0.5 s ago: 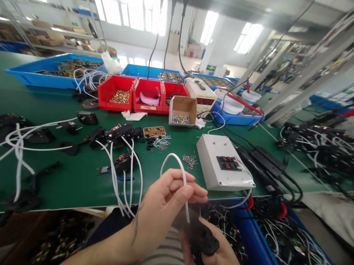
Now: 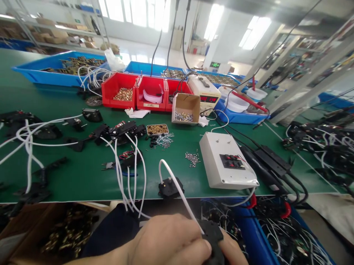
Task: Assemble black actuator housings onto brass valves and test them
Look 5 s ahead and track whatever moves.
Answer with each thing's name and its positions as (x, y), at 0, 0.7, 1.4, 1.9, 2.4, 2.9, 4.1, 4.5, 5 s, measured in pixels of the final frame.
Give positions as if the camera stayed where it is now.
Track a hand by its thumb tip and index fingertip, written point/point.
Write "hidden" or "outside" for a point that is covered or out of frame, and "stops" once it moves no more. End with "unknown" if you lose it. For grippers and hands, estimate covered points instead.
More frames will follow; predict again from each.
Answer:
black actuator housing with white cable: (170, 188) (170, 189) (182, 186) (185, 190) (189, 188) (197, 200) (199, 201) (199, 201) (203, 201)
black housing cover plate: (212, 240) (160, 183) (171, 186) (179, 194) (188, 190) (198, 202) (198, 203) (198, 201) (203, 201)
left hand: (203, 263)/(208, 246) (159, 186)/(155, 194) (166, 186)/(165, 176) (179, 195)/(183, 188) (186, 189)/(188, 178) (199, 150)/(198, 152) (194, 183)/(200, 187) (191, 178)/(196, 180) (187, 153)/(185, 155)
right hand: (209, 260)/(189, 256) (196, 185)/(189, 180) (186, 191)/(188, 172) (190, 188)/(182, 173) (187, 198)/(181, 178) (198, 201)/(191, 194) (196, 204)/(194, 191) (199, 202)/(193, 187) (203, 202)/(196, 189)

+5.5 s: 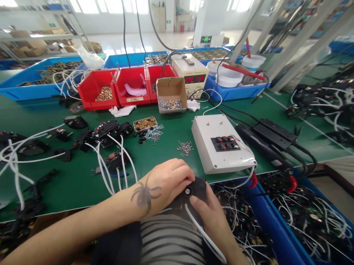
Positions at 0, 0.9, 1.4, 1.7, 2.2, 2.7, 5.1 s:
black actuator housing with white cable: (194, 193) (197, 191) (200, 190) (202, 190) (203, 187) (202, 186) hidden
black housing cover plate: (192, 193) (195, 191) (199, 190) (202, 189) (202, 187) (202, 185) hidden
left hand: (190, 178)/(192, 183) (155, 198)/(160, 185) (180, 153)/(182, 156) (176, 154)/(180, 158) (190, 186)/(193, 195) (182, 169)/(183, 173) unknown

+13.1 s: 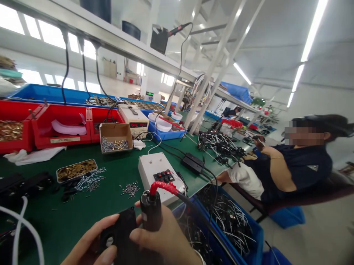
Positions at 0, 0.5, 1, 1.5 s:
black actuator housing with white cable: (121, 234) (129, 231) (128, 242) (119, 256)
black housing cover plate: (115, 239) (127, 236) (126, 246) (116, 264)
black electric screwdriver with red cord: (151, 211) (153, 210) (155, 215) (148, 230)
small silver screw: hidden (118, 225) (115, 232) (101, 254)
small silver screw: hidden (126, 221) (123, 228) (111, 247)
small silver screw: hidden (129, 249) (126, 259) outside
right hand: (124, 247)/(136, 213) (136, 227)/(135, 210) (135, 234)/(135, 221) (130, 246)/(131, 237)

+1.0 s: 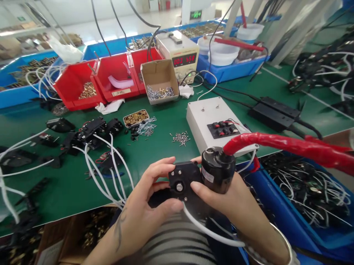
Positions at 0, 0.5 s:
black actuator housing with white cable: (186, 185) (179, 193)
black housing cover plate: (184, 188) (176, 198)
black electric screwdriver with red cord: (217, 170) (208, 181)
small silver screw: (173, 174) (163, 186)
small silver screw: (180, 172) (170, 184)
small silver screw: (186, 199) (179, 211)
left hand: (179, 201)/(173, 170) (170, 205)/(162, 182)
right hand: (193, 181)/(192, 169) (188, 189)/(188, 182)

